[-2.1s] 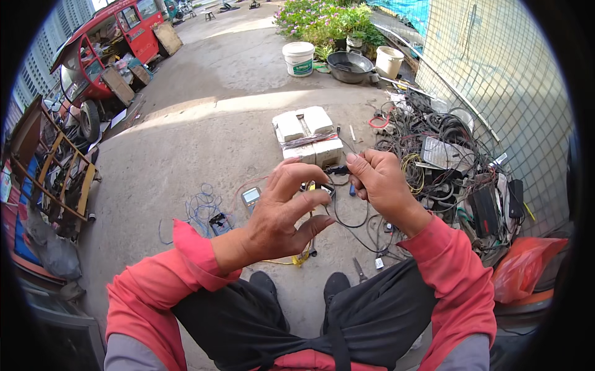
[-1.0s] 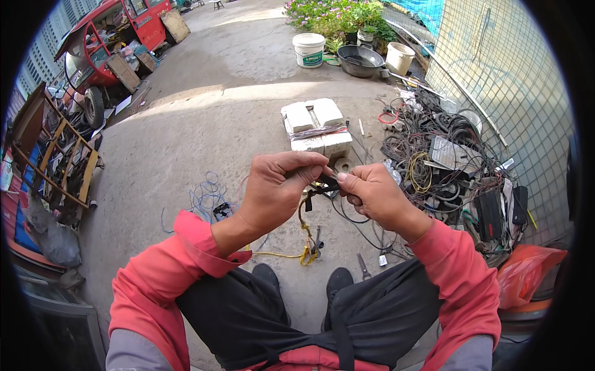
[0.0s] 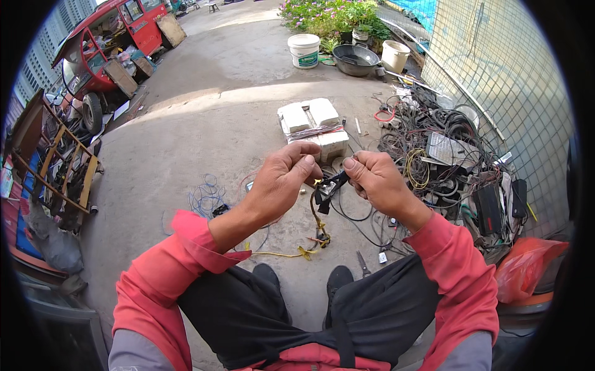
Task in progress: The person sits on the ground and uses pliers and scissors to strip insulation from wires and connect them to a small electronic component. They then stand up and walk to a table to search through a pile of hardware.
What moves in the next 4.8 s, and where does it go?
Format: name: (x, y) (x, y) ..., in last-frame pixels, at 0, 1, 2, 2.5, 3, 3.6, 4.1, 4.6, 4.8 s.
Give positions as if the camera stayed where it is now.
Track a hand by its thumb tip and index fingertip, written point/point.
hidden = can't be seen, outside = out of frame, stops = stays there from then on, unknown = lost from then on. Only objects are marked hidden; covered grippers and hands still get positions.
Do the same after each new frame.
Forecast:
yellow wire wrapped in black tape with a red connector: (329, 188) (319, 209) (338, 161) (313, 203) (312, 201) (331, 166) (330, 175) (312, 207) (312, 215)
left hand: (314, 162)/(323, 152) (305, 178)/(309, 176) (315, 265)/(294, 255) (327, 198)/(342, 184) (305, 178)/(307, 176) (309, 212)/(312, 206) (320, 182)/(306, 184) (319, 194)/(335, 187) (318, 201)/(330, 195)
right hand: (345, 160)/(352, 179) (337, 184)/(351, 200) (369, 137)/(372, 161) (334, 171)/(343, 195) (335, 181)/(345, 201) (357, 149)/(356, 169) (352, 154)/(353, 173) (331, 182)/(341, 202) (326, 189)/(336, 206)

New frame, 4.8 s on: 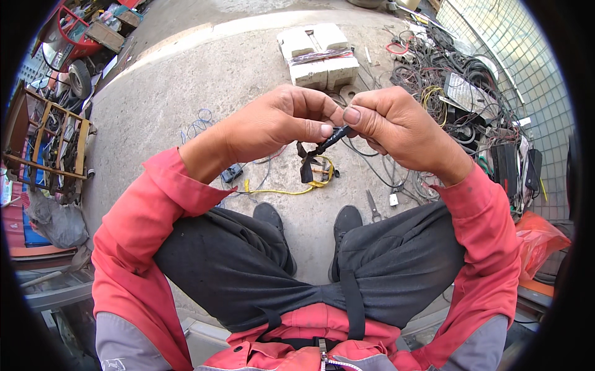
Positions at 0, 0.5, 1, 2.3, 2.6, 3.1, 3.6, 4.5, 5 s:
yellow wire wrapped in black tape with a red connector: (324, 146) (326, 124) (336, 97) (326, 143) (324, 149) (344, 106) (347, 92) (318, 135) (351, 92)
left hand: (332, 128)/(347, 121) (323, 110)/(328, 107) (311, 101)/(316, 97) (343, 122)/(360, 133) (341, 130)/(344, 139) (325, 123)/(327, 118) (343, 171)/(330, 160) (323, 103)/(320, 110) (331, 135)/(337, 128)
right hand: (344, 111)/(355, 136) (347, 106)/(363, 130) (355, 86)/(364, 114) (349, 107)/(360, 138) (347, 117)/(363, 148) (354, 87)/(365, 115) (375, 72)/(376, 103) (350, 109)/(369, 137) (367, 67)/(370, 99)

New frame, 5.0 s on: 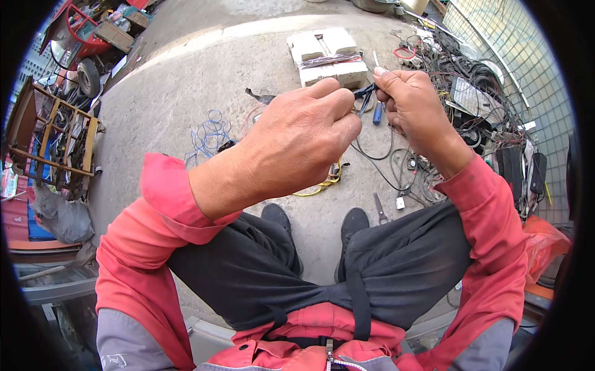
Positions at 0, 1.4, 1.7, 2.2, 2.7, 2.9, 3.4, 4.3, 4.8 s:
yellow wire wrapped in black tape with a red connector: (361, 94) (336, 141) (334, 130) (334, 102) (338, 96) (350, 106) (346, 123) (332, 102) (343, 104)
left hand: (341, 134)/(347, 127) (344, 127)/(354, 137) (335, 114)/(328, 123) (309, 106)/(314, 103) (309, 113)/(315, 109) (321, 142)/(327, 131) (337, 112)/(353, 105) (321, 111)/(323, 106) (331, 134)/(337, 122)
right hand: (376, 70)/(379, 100) (367, 95)/(367, 130) (361, 110)/(373, 139) (375, 84)/(381, 104) (383, 73)/(385, 94) (386, 72)/(385, 95) (370, 85)/(371, 116) (364, 86)/(374, 111) (373, 77)/(375, 102)

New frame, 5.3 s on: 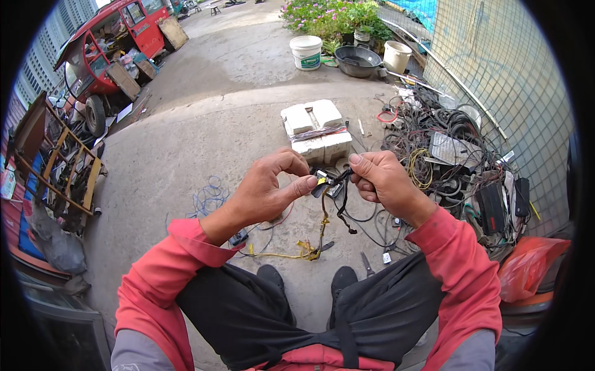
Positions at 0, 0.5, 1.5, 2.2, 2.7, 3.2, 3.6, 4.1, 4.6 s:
yellow wire wrapped in black tape with a red connector: (330, 185) (328, 190) (319, 196) (325, 188) (328, 200) (321, 213) (321, 213) (321, 212) (327, 191)
left hand: (316, 183)/(312, 177) (323, 201)/(317, 195) (312, 182)/(310, 183) (310, 198)/(303, 195) (326, 204)/(330, 185) (331, 199)/(334, 196) (327, 197)/(328, 199) (328, 190)/(330, 195) (326, 198)/(329, 190)
right hand: (352, 155)/(356, 181) (335, 173)/(341, 200) (338, 175)/(346, 196) (360, 154)/(358, 174) (352, 167)/(352, 191) (338, 182)/(344, 206) (335, 182)/(340, 207) (336, 174)/(336, 199) (355, 154)/(351, 179)

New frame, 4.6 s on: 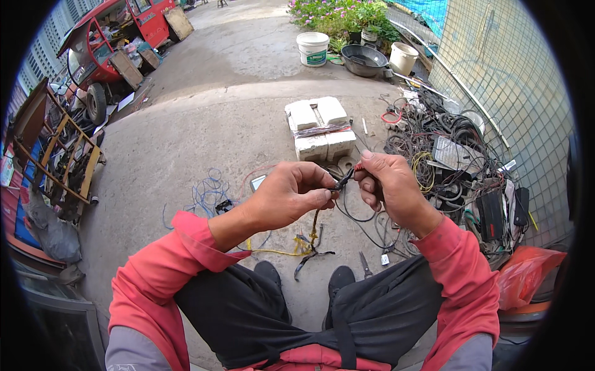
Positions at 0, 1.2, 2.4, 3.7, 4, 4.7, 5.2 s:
left hand: (332, 196)/(335, 189) (320, 197)/(322, 194) (311, 201)/(311, 201) (301, 204)/(300, 204) (300, 203)/(300, 204) (296, 206)/(296, 206) (294, 207)/(293, 207)
right hand: (364, 153)/(358, 178) (351, 171)/(360, 170) (358, 164)/(366, 168) (371, 156)/(377, 159) (374, 155)/(379, 159) (380, 152)/(385, 154) (385, 149)/(388, 152)

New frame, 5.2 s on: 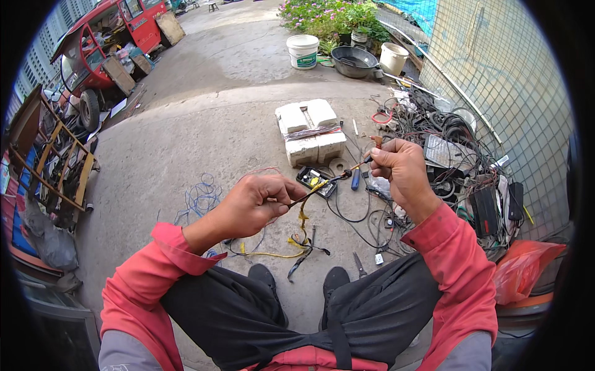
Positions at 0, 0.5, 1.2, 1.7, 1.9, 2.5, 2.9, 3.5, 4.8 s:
yellow wire wrapped in black tape with a red connector: (319, 187) (329, 195) (314, 210) (303, 225) (309, 223) (313, 225) (316, 208) (309, 203) (316, 197)
left hand: (283, 210)/(283, 209) (292, 213)/(300, 196) (328, 192)/(329, 191) (324, 197)/(322, 197) (324, 196)/(325, 196) (320, 196)/(318, 195) (317, 188)/(318, 192) (312, 176)/(311, 185) (311, 208)/(329, 175)
right hand: (373, 150)/(377, 152) (375, 149)/(375, 152) (343, 169)/(340, 167) (339, 180)/(337, 172) (340, 180)/(339, 174) (331, 191)/(330, 184) (334, 191)/(332, 178) (336, 195)/(333, 182) (335, 179)/(335, 186)

